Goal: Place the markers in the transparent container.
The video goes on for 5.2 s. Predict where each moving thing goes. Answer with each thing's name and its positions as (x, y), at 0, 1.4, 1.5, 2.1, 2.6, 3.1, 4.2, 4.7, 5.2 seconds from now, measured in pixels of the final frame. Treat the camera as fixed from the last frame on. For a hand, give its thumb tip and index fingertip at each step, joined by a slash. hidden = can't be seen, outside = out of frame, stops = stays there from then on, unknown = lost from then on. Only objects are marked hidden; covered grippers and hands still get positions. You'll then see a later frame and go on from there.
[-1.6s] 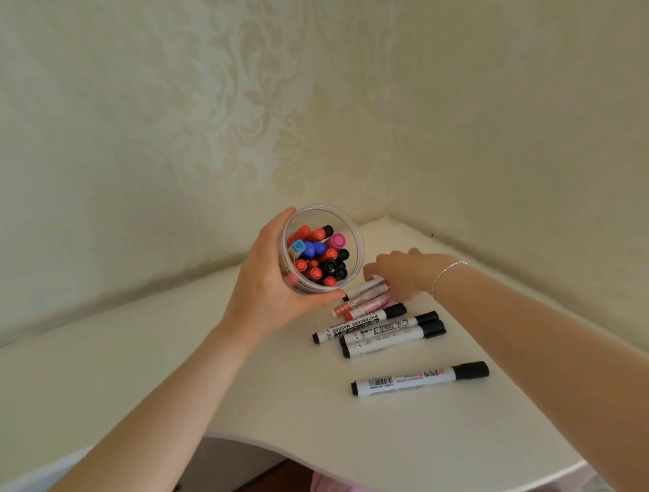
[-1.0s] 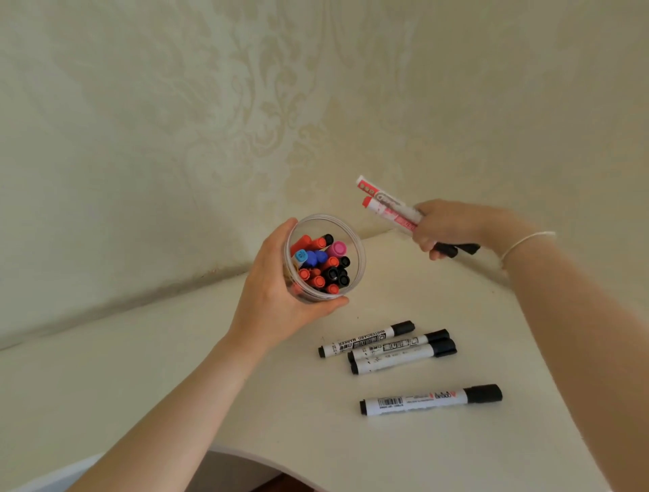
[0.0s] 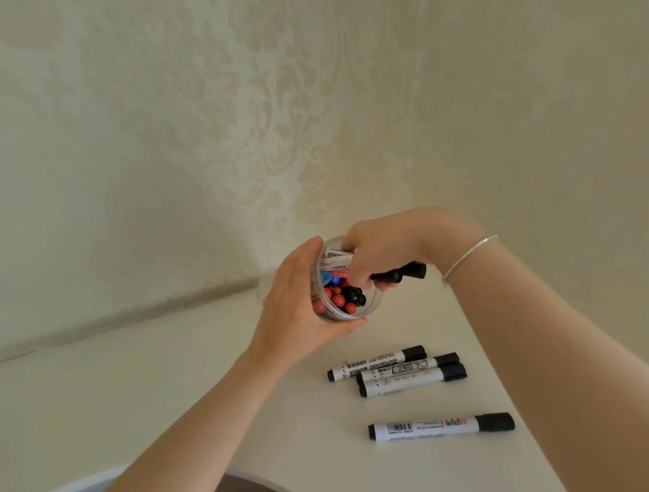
transparent plastic container: (339, 284) (337, 275) (337, 276) (323, 274) (320, 275) (321, 280) (329, 280) (344, 289) (336, 282)
bunch of red-labelled markers: (355, 265) (336, 252) (331, 253) hidden hidden hidden (308, 260) (325, 267) hidden
bunch of three black-capped white markers: (401, 371) (401, 371) (401, 371) (401, 371) (401, 371) (401, 371) (401, 371) (400, 367) (438, 282)
left hand: (365, 319)/(320, 239) (367, 313)/(318, 233) (365, 310)/(315, 232) (360, 296)/(304, 230) (358, 302)/(304, 231) (359, 307)/(309, 232) (351, 324)/(307, 240) (366, 337)/(320, 247) (359, 324)/(313, 244)
right hand: (363, 283)/(355, 281) (352, 203)/(359, 215) (336, 221)/(345, 230) (312, 248)/(312, 244) (308, 250)/(302, 251) (309, 265)/(304, 274) (416, 379)/(370, 335) (415, 386)/(391, 345) (417, 291)/(424, 287)

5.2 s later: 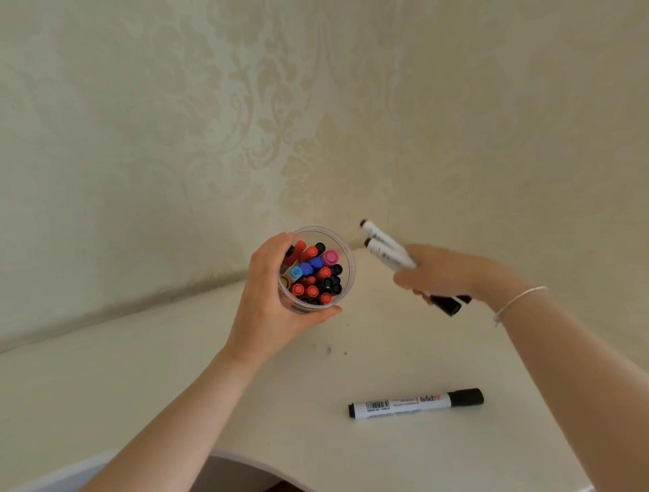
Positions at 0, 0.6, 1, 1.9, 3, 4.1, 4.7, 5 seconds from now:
transparent plastic container: (316, 270) (301, 268) (297, 258) (309, 253) (300, 249) (303, 254) stops
bunch of three black-capped white markers: (411, 267) (341, 239) (334, 236) (308, 197) (290, 184) (319, 174) (293, 214) (303, 191)
left hand: (338, 310)/(293, 234) (329, 297)/(278, 232) (324, 292)/(265, 222) (334, 288)/(283, 220) (328, 280)/(272, 214) (328, 288)/(276, 222) stops
right hand: (395, 278)/(402, 274) (332, 268)/(332, 263) (341, 249)/(334, 256) (318, 195)/(310, 187) (278, 191)/(293, 186) (318, 198)/(316, 188) (298, 235)/(305, 221) (302, 195)/(307, 198)

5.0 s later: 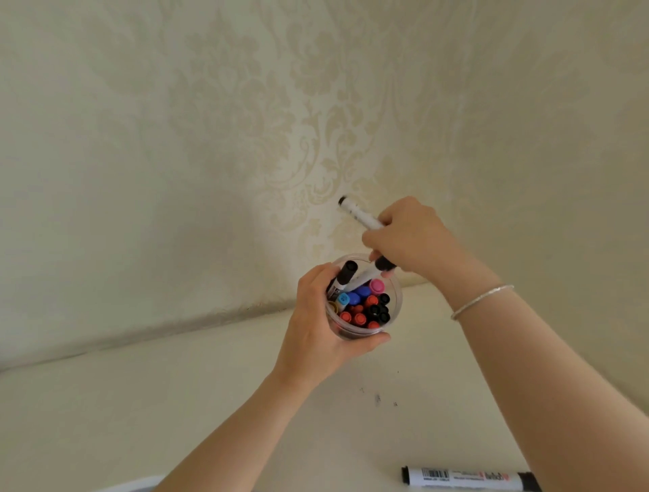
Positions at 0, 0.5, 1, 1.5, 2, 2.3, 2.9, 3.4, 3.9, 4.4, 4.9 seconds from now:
transparent plastic container: (363, 298) (362, 310) (347, 295) (358, 301) (359, 309) (364, 308) (366, 297) (371, 300) (369, 301) (371, 297) (373, 294)
bunch of three black-capped white markers: (374, 238) (356, 229) (367, 256) (356, 255) (348, 276) (359, 260) (378, 251) (382, 204) (365, 245) (366, 261) (365, 266)
left hand: (386, 338)/(343, 262) (396, 342)/(353, 268) (373, 328)/(325, 255) (380, 335)/(339, 261) (384, 342)/(349, 279) (386, 340)/(345, 280) (388, 337)/(354, 279) (390, 344)/(357, 284) (388, 340)/(347, 293) (393, 333)/(353, 285) (393, 331)/(349, 283)
right hand: (367, 237)/(370, 240) (353, 231)/(365, 242) (336, 256)/(341, 266) (341, 270)/(345, 271) (343, 298)/(344, 291) (356, 283)/(355, 280) (371, 252)/(359, 249) (367, 241)/(357, 216) (356, 251)/(358, 253) (348, 245)/(358, 250) (363, 247)/(359, 245)

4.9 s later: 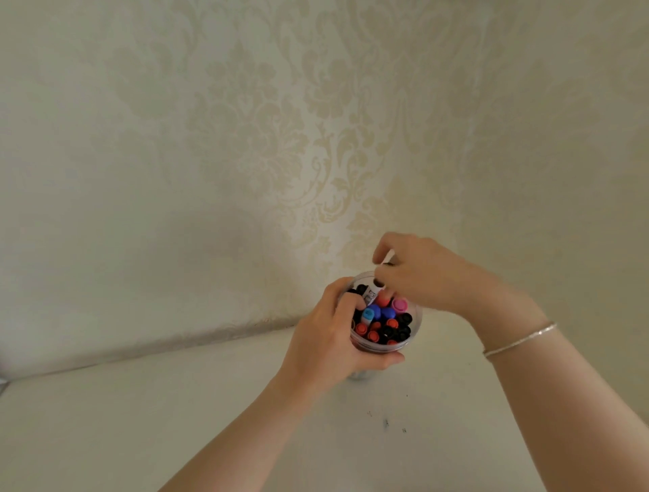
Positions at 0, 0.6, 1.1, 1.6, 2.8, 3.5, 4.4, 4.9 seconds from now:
transparent plastic container: (382, 315) (379, 322) (397, 341) (376, 364) (387, 381) (389, 378) (391, 378) (378, 360)
black-capped white marker with barcode: outside outside outside (507, 403) (419, 361) (425, 357) (437, 360) (419, 335)
left hand: (403, 355)/(359, 304) (400, 360)/(362, 286) (412, 398)/(387, 306) (399, 418)/(368, 326) (410, 432)/(366, 339) (405, 435)/(361, 353) (389, 427)/(373, 336) (376, 406)/(386, 328)
right hand: (374, 269)/(369, 266) (389, 297)/(362, 301) outside/(466, 459) (494, 409)/(483, 411) (430, 374)/(389, 348) (439, 367)/(404, 339) (450, 366)/(411, 344) (433, 340)/(405, 333)

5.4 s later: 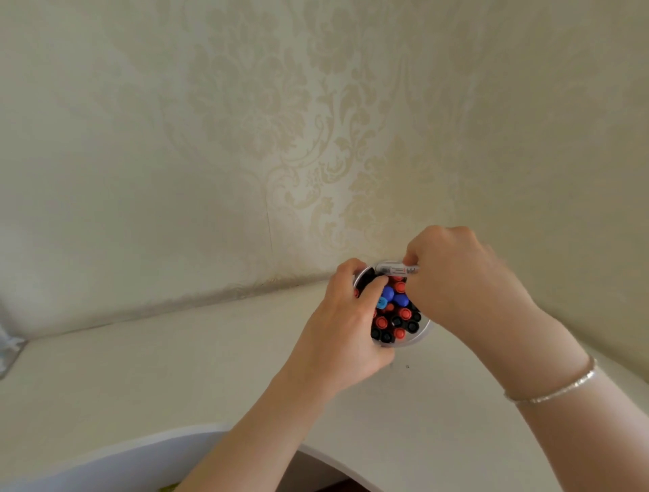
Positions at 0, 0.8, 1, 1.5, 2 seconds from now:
transparent plastic container: (392, 306) (385, 295) (386, 295) (387, 291) (380, 268)
black-capped white marker with barcode: (405, 270) (376, 261) (374, 261) (376, 257) (381, 227)
left hand: (391, 344)/(389, 278) (397, 330)/(373, 274) (395, 328)/(374, 272) (393, 328)/(380, 247) (395, 277)/(387, 236)
right hand: (430, 268)/(410, 263) (379, 255)/(382, 258) (382, 256)/(383, 248) (380, 257)/(364, 253) (404, 219)/(386, 209)

